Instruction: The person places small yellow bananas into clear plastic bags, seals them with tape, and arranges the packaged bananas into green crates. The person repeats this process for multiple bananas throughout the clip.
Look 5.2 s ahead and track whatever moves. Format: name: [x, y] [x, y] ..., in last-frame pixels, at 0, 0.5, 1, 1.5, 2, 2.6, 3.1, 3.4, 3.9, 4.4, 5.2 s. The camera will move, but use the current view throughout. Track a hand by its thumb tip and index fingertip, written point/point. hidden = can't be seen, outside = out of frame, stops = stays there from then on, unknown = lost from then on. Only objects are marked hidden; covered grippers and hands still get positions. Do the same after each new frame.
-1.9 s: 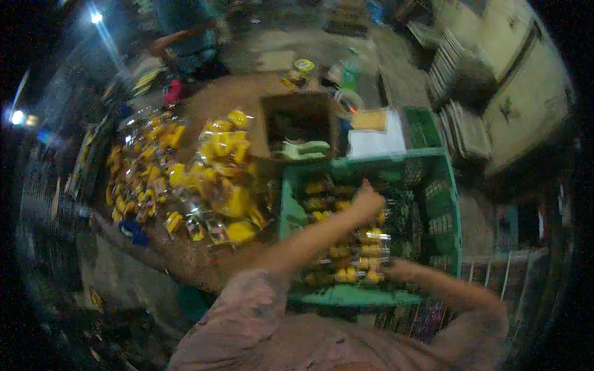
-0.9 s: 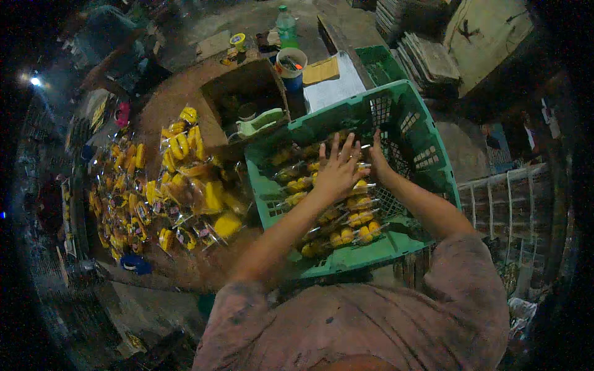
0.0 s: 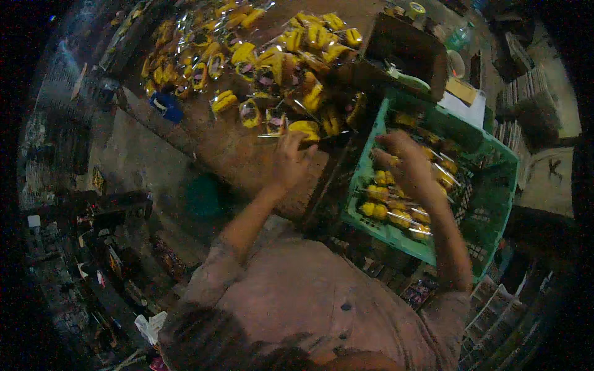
wrapped yellow pack: [223, 102] [228, 97] [230, 114] [223, 116] stops
wrapped yellow pack: [304, 131] [277, 110] [252, 147] [252, 147] [252, 147] [252, 147] [252, 147] [252, 147] [252, 147] [253, 148] [222, 145]
wrapped yellow pack: hidden hidden [279, 111] [262, 126] [262, 126] [262, 126] [254, 127] [270, 161] [258, 157] [251, 109] [248, 86]
wrapped yellow pack: hidden [335, 123] [335, 123] [332, 119] [286, 179] [276, 156] [276, 156] hidden hidden hidden hidden
wrapped yellow pack: hidden [300, 85] [300, 85] [300, 85] [314, 91] [237, 164] [232, 151] [232, 162] [224, 159] [250, 160] hidden
left hand: [312, 147]/[306, 134] [234, 116]/[235, 94] [238, 126]/[242, 105] [253, 104]/[261, 87] [320, 116]/[330, 105] [234, 167]/[232, 154] [237, 150]/[239, 139] [236, 169]/[236, 142] [227, 171]/[226, 155] [261, 162]/[263, 158] [227, 165]/[231, 149]
right hand: [378, 157]/[380, 141] [284, 124]/[285, 102] [300, 162]/[307, 138] [325, 132]/[342, 132] [307, 201]/[320, 199] [318, 129]/[331, 125] [293, 171]/[310, 153] [299, 189]/[321, 182] [297, 193]/[311, 181] [294, 154]/[313, 127] [299, 107]/[310, 97]

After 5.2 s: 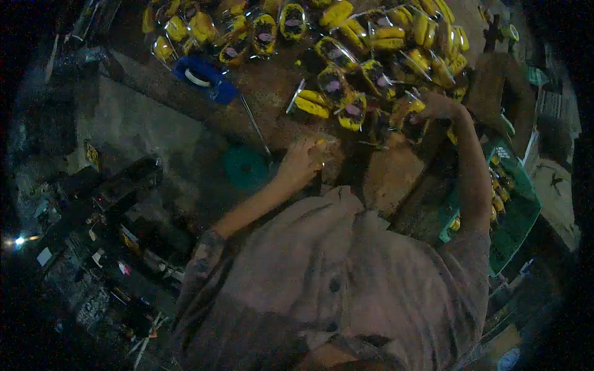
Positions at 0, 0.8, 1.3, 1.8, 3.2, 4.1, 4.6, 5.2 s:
wrapped yellow pack: [320, 148] [380, 153] [405, 150] [391, 193] [486, 234] [475, 231] stops
wrapped yellow pack: [407, 111] [422, 133] [424, 141] [408, 173] [504, 221] [499, 218] [494, 224] [494, 224]
wrapped yellow pack: [334, 85] [323, 74] [317, 68] [309, 158] [505, 187] [499, 182] [496, 185] [496, 190]
left hand: [316, 164]/[321, 145] [346, 122]/[356, 120] [308, 74]/[317, 70] [305, 180]/[303, 144] [499, 193]/[507, 184] [496, 186]/[502, 183] [499, 184]/[500, 182] [488, 193]/[500, 184]
right hand: [414, 117]/[415, 96] [381, 171]/[406, 141] [404, 154]/[432, 137] [386, 216]/[386, 181] [484, 244]/[486, 220] [480, 231]/[488, 219] [511, 214]/[495, 203] [500, 217]/[484, 207]

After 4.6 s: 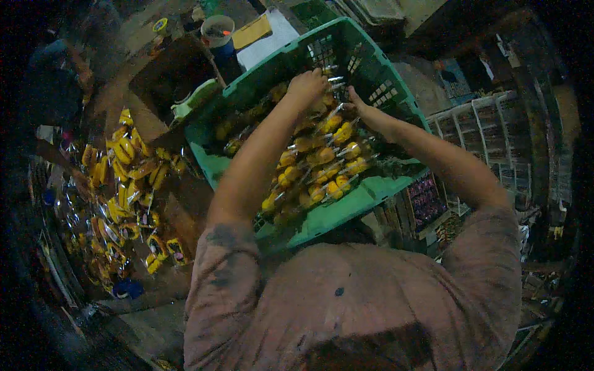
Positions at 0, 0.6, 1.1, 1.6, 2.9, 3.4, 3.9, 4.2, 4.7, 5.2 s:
wrapped yellow pack: [154, 263] [154, 263] [154, 263] [154, 263] [154, 263] [154, 263] [154, 263] [149, 250] [153, 270] [154, 268]
wrapped yellow pack: [157, 247] [157, 247] [157, 247] [157, 247] [157, 247] [157, 247] [170, 250] [176, 247] [176, 247] [173, 250]
wrapped yellow pack: [177, 250] [177, 250] [177, 250] [177, 250] [196, 247] [185, 249] [185, 252] [185, 252] [204, 252] [205, 248]
wrapped yellow pack: hidden hidden hidden hidden [190, 251] [191, 253] [177, 268] [177, 268] [177, 268] [183, 250]
wrapped yellow pack: hidden hidden hidden hidden [169, 223] [169, 223] [168, 221] [169, 225] [212, 236] [207, 237]
left hand: [320, 89]/[320, 85] [320, 116]/[319, 89] [324, 120]/[312, 92] [322, 110]/[326, 80] [207, 250]/[199, 254] [194, 252]/[178, 252] [170, 252]/[156, 257] [160, 239]/[146, 252] [158, 271]/[153, 271] [164, 265]/[166, 261]
right hand: [350, 87]/[341, 106] [361, 105]/[350, 122] [335, 74]/[320, 90] [344, 67]/[325, 85] [227, 221]/[215, 202] [220, 220]/[209, 202] [177, 224]/[161, 210] [184, 232]/[165, 213] [223, 259]/[202, 237] [217, 262]/[209, 225]

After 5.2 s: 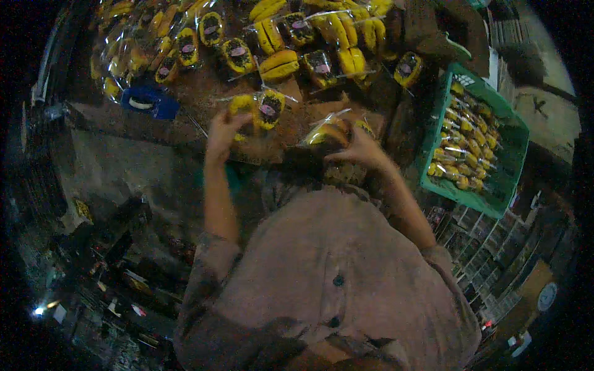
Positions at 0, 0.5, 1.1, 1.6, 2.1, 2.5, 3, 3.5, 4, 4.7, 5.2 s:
wrapped yellow pack: [241, 111] [274, 122] [332, 132] [476, 162] [473, 153] [450, 145] [456, 140] stops
wrapped yellow pack: [269, 109] [266, 105] [310, 109] [459, 135] [465, 129] [449, 123] [461, 121] stops
wrapped yellow pack: [327, 136] [336, 151] [458, 96] [464, 115] stops
wrapped yellow pack: [362, 132] [354, 141] [468, 84] [478, 91] [469, 83] stops
wrapped yellow pack: [338, 128] [340, 145] [459, 89] [470, 101] stops
wrapped yellow pack: [320, 68] [320, 68] [320, 68] [320, 68] [320, 68] [320, 68] [313, 65] [309, 118] [303, 118] [269, 120] [270, 139]
wrapped yellow pack: [352, 62] [352, 62] [352, 62] [352, 62] [352, 62] [352, 62] [351, 63] [307, 115] stops
wrapped yellow pack: hidden hidden hidden hidden hidden hidden [372, 33] [372, 36] [357, 122] [357, 131] [357, 131]
wrapped yellow pack: hidden hidden hidden hidden hidden hidden [337, 31] [337, 31] [350, 67] [336, 90] [336, 90]
left hand: [250, 117]/[242, 113] [278, 133]/[262, 114] [331, 143]/[300, 124] [463, 164]/[453, 146] [451, 156]/[436, 135] [435, 142]/[439, 131] [330, 91]/[332, 61] [317, 122]/[313, 90] [344, 57]/[367, 48] [254, 125]/[265, 113] [268, 143]/[246, 127]
right hand: [333, 160]/[344, 119] [335, 174]/[353, 138] [461, 123]/[465, 82] [468, 128]/[478, 98] [461, 156]/[460, 116] [453, 145]/[462, 123] [357, 82]/[355, 59] [364, 54]/[381, 35] [366, 140]/[367, 122] [341, 82]/[346, 65] [296, 81]/[306, 71]

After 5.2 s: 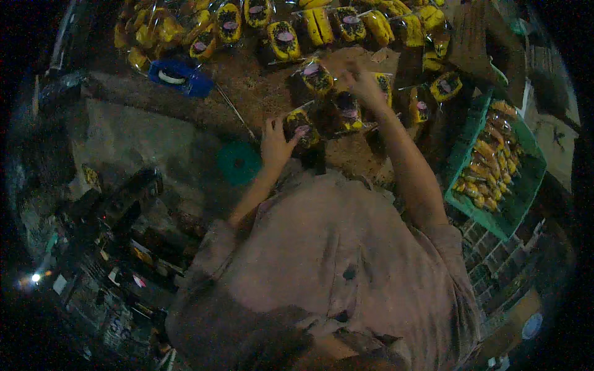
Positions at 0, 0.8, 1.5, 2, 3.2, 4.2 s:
wrapped yellow pack: [301, 128] [288, 113] [286, 106] [295, 118] [361, 149] [478, 169]
wrapped yellow pack: [347, 109] [347, 109] [340, 135] [366, 103] [507, 148] [504, 159]
wrapped yellow pack: [316, 77] [337, 76] [341, 123] [367, 89] [513, 142] [513, 147]
wrapped yellow pack: [379, 90] [379, 90] [379, 90] [369, 80] [517, 128] [519, 137]
left hand: [301, 133]/[279, 114] [289, 123]/[276, 100] [291, 115]/[278, 95] [295, 127]/[290, 103] [381, 168]/[371, 132] [491, 186]/[485, 171]
right hand: [338, 76]/[348, 67] [329, 91]/[347, 72] [347, 149]/[343, 138] [364, 110]/[361, 92] [502, 169]/[504, 140] [500, 195]/[505, 180]

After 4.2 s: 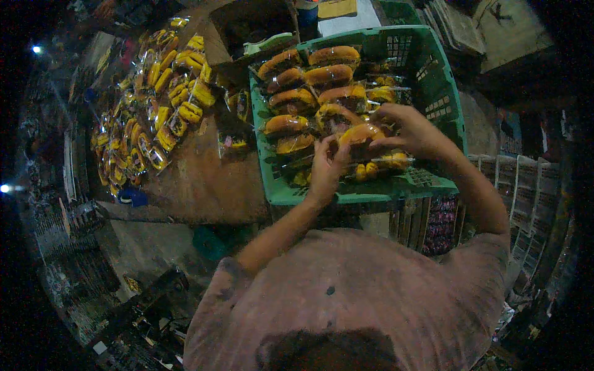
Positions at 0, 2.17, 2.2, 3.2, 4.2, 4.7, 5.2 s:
wrapped yellow pack: [360, 136] [342, 159] [333, 161] hidden [323, 158] hidden hidden
wrapped yellow pack: [234, 145] [234, 145] [234, 145] [234, 145] [220, 150] stops
wrapped yellow pack: hidden hidden hidden [257, 128] [333, 180] stops
wrapped yellow pack: [167, 137] [167, 137] [167, 137] [167, 137] [167, 137] [167, 137] [178, 152]
wrapped yellow pack: hidden [192, 111] [192, 111] [192, 111] [192, 111] [190, 111] [201, 127]
left hand: [348, 145]/[344, 135] [330, 156]/[326, 136] [325, 160]/[318, 139] [235, 147]/[221, 137] [233, 166]/[222, 159] [175, 160]/[164, 156] [188, 150]/[181, 140]
right hand: [377, 142]/[376, 117] [358, 153]/[350, 127] [356, 155]/[351, 125] [251, 146]/[268, 115] [231, 191]/[230, 168] [198, 125]/[193, 104] [197, 113]/[193, 93]

